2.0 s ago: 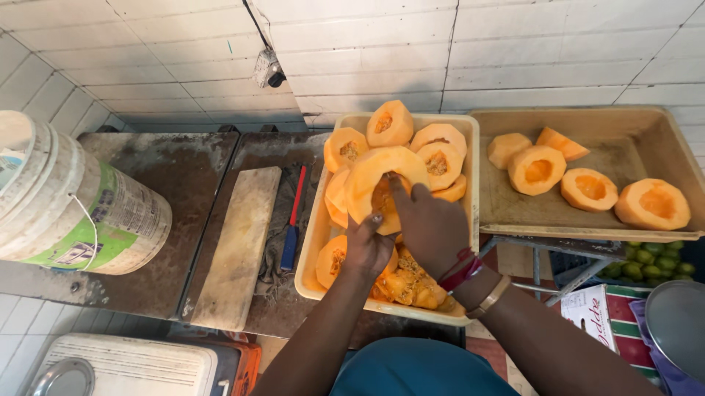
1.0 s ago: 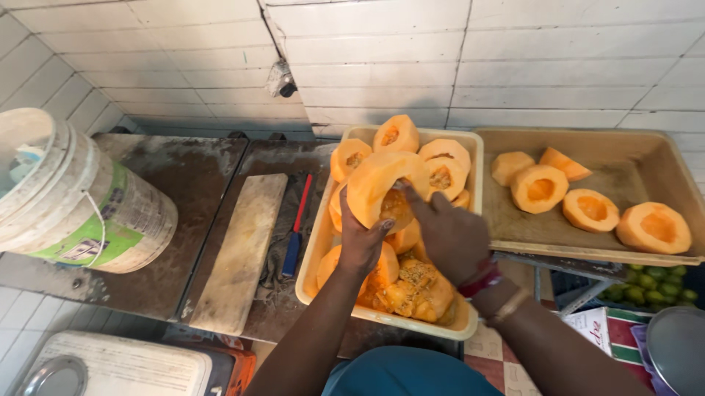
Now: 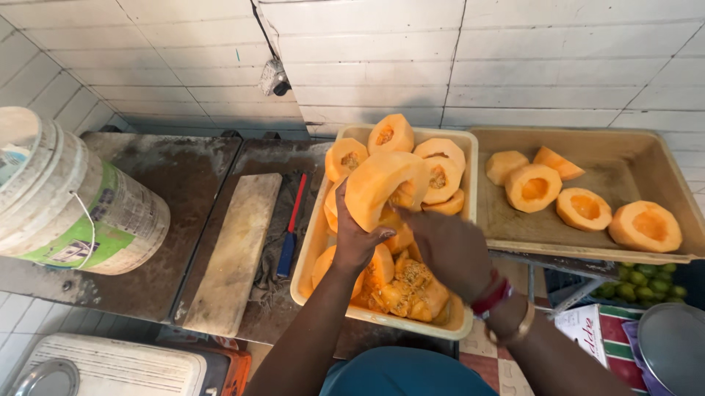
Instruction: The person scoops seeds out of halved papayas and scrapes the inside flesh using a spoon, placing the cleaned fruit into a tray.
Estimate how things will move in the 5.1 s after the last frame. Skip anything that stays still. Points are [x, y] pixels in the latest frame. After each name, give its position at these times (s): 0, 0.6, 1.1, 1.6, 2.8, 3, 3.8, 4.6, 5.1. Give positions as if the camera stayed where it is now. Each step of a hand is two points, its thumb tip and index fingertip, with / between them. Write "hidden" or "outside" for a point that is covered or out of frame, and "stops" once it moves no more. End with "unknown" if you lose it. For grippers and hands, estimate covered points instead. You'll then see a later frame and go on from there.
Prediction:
metal spoon: [397, 208] [422, 223] [426, 218] [432, 206] [429, 233] [416, 252] [583, 216] [506, 226] [457, 232]
peeled papaya half: [386, 188] [388, 189] [385, 185] [382, 186] [386, 188] [384, 188] [540, 222] [569, 226] [569, 226]
peeled papaya half: [346, 158] [346, 158] [346, 158] [346, 158] [346, 158] [346, 158] [346, 158] [348, 152] [332, 218]
left hand: [397, 234]/[360, 177] [399, 228]/[358, 175] [397, 231]/[353, 176] [382, 221]/[356, 173] [363, 216]/[360, 179] [357, 208]/[366, 181] [404, 211]/[408, 194] [346, 156]/[342, 149] [288, 224]/[340, 196]
right hand: [421, 231]/[403, 205] [452, 243]/[430, 216] [456, 249]/[437, 226] [461, 243]/[448, 226] [457, 256]/[445, 236] [443, 262]/[435, 251] [545, 226]/[544, 224] [490, 220]/[486, 229] [454, 242]/[446, 248]

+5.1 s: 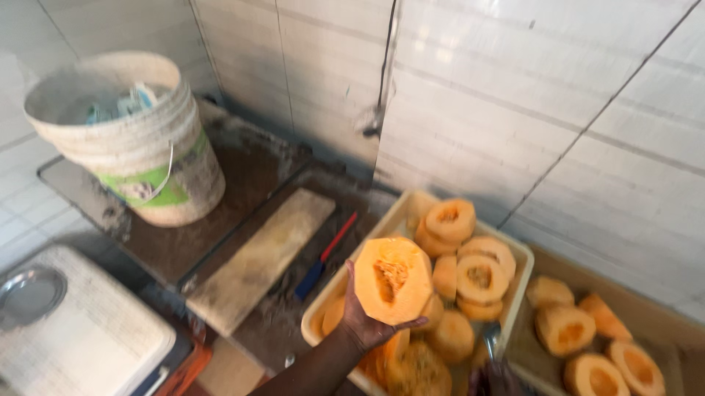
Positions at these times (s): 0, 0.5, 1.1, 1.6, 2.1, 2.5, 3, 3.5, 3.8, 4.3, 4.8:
metal spoon: [492, 341] [475, 349] [445, 330] [460, 347] [458, 329] [457, 322] [459, 320] [463, 334] [464, 346] [446, 358] [442, 363]
peeled papaya half: [392, 279] [426, 333] [432, 342] [432, 335] [444, 337] [442, 336] [440, 332] [441, 336] [442, 340] [440, 331] [451, 339]
left hand: [343, 262]/[402, 258] [370, 329]/[427, 316] [399, 345]/[412, 289] [398, 335]/[411, 285] [419, 339]/[420, 286] [421, 348]/[418, 288] [432, 365]/[419, 284] [432, 373]/[415, 297] [433, 376]/[415, 300] [430, 367]/[410, 291] [435, 372]/[419, 299]
right hand: [486, 350]/[475, 351] [494, 388]/[496, 365] [472, 360]/[466, 343] [479, 381]/[472, 355] [492, 363]/[470, 331] [488, 355]/[470, 323] [482, 349]/[469, 320] [473, 348]/[466, 344] [472, 357]/[465, 356] [456, 378]/[462, 363] outside

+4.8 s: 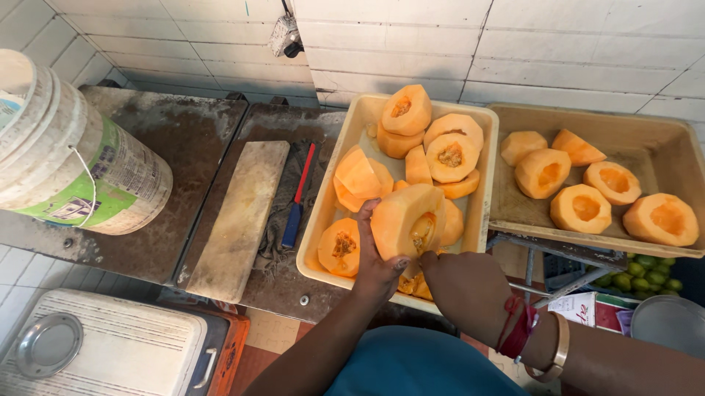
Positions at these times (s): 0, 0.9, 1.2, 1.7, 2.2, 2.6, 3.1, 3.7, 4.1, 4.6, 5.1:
metal spoon: [420, 249] [433, 229] [409, 205] [422, 207] [448, 210] [424, 172] [431, 197] [435, 203] [406, 194] [425, 209] [455, 215]
peeled papaya half: [409, 223] [412, 223] [409, 207] [422, 199] [420, 175] [405, 174] [420, 170] [429, 170] [416, 173] [422, 176] [434, 177]
left hand: [408, 259]/[380, 201] [414, 275]/[381, 203] [375, 231]/[372, 181] [400, 231]/[380, 176] [421, 207]/[388, 160] [369, 197]/[389, 170] [396, 205]/[375, 150] [400, 210]/[380, 148] [378, 205]/[385, 150] [388, 208]/[379, 146] [418, 219]/[396, 152]
right hand: [436, 279]/[438, 272] [442, 224]/[430, 238] [436, 231]/[417, 206] [432, 220]/[429, 216] [445, 213]/[438, 217] [447, 201]/[435, 177] [460, 215]/[444, 198] [453, 215]/[442, 198] [436, 234]/[425, 201] [456, 235]/[437, 209] [482, 247]/[466, 224]

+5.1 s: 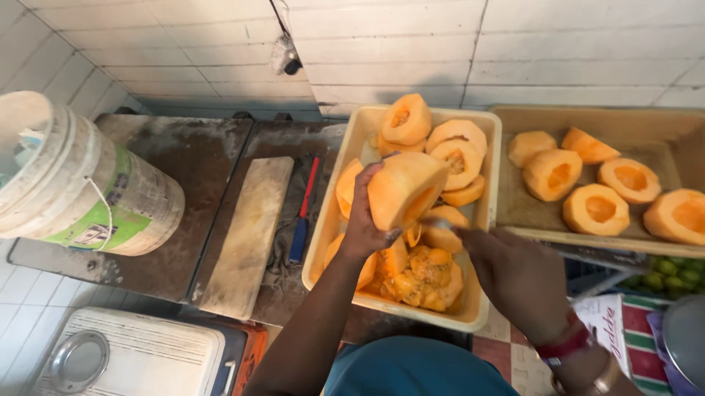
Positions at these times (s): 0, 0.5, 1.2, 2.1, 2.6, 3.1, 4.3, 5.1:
metal spoon: [443, 224] [491, 216] [612, 199] [503, 262] [463, 244] [393, 218] [395, 209] [393, 212]
peeled papaya half: [407, 191] [404, 204] [544, 195] [527, 209] stops
peeled papaya half: [348, 185] [348, 185] [348, 185] [346, 190] [348, 229] [363, 235] [369, 230] [373, 230]
left hand: [405, 230]/[381, 164] [374, 214]/[398, 195] [427, 264]/[429, 250] [342, 186]/[337, 176] [312, 228]/[363, 201] [359, 239]/[367, 214] [373, 237]/[355, 215] [381, 244]/[356, 215]
right hand: [471, 255]/[454, 233] [497, 241]/[486, 247] [565, 202]/[578, 202] [506, 274]/[491, 292] [474, 261]/[472, 247] [418, 243]/[401, 216] [421, 236]/[405, 208] [401, 246]/[402, 213]

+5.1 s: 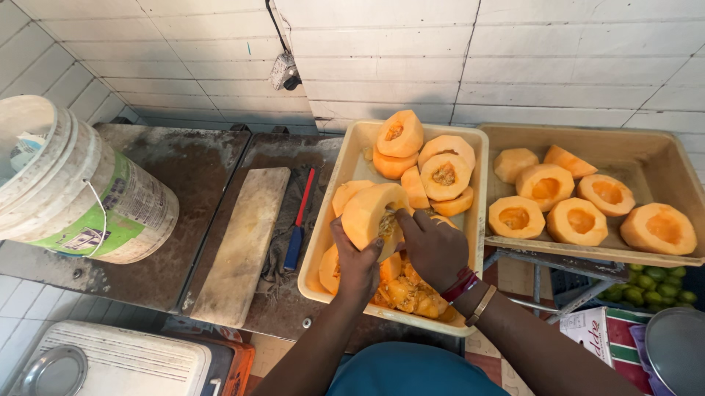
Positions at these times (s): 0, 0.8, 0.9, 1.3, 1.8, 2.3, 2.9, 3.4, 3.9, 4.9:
metal spoon: [392, 210] [399, 233] [399, 237] [407, 254] [398, 254] [404, 249] [419, 229] [414, 221] [419, 238] [400, 225]
peeled papaya half: [376, 219] [380, 217] [381, 218] [388, 219] [395, 226] [398, 226] [395, 221] [398, 216] [402, 214] [390, 213]
left hand: [380, 240]/[357, 213] [387, 245]/[357, 212] [389, 245]/[358, 211] [392, 244]/[364, 211] [396, 259]/[371, 219] [394, 262]/[376, 220] [388, 257]/[370, 218] [392, 239]/[373, 211] [403, 238]/[380, 207] [371, 230]/[367, 206]
right hand: [399, 243]/[400, 211] [403, 240]/[400, 248] [405, 241]/[405, 255] [405, 259]/[403, 250] [402, 263]/[403, 271] [411, 255]/[406, 275] [433, 231]/[421, 240] [435, 240]/[415, 215] [423, 242]/[418, 244] [406, 237]/[405, 233]

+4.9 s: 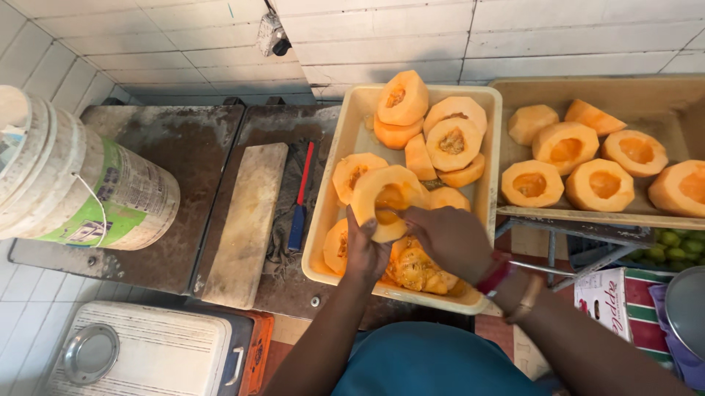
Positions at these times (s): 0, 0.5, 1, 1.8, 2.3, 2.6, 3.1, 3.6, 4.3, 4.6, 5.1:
metal spoon: [401, 215] [436, 232] [500, 197] [442, 160] [430, 154] [435, 152] [413, 209] [418, 215] [428, 207] [431, 222] [431, 250]
peeled papaya half: [389, 202] [401, 200] [449, 223] [514, 155] stops
peeled papaya half: hidden hidden [403, 200] [403, 200] [407, 196] [408, 206] [401, 220] [409, 222] [403, 222] stops
left hand: [371, 221]/[366, 193] [404, 228]/[376, 191] [425, 219]/[435, 210] [365, 230]/[365, 228] [372, 243]/[375, 241] [348, 230]/[392, 211] [368, 236]/[402, 209] [386, 241]/[390, 195] [403, 247]/[388, 190] [402, 254]/[388, 192] [410, 258]/[383, 190]
right hand: [408, 227]/[407, 222] [458, 248]/[442, 230] [470, 229]/[469, 220] [428, 194]/[443, 182] [407, 193]/[427, 180] [431, 194]/[424, 181] [444, 226]/[426, 208] [464, 227]/[429, 207] [454, 225]/[438, 207] [443, 235]/[438, 231] [433, 249]/[429, 258]

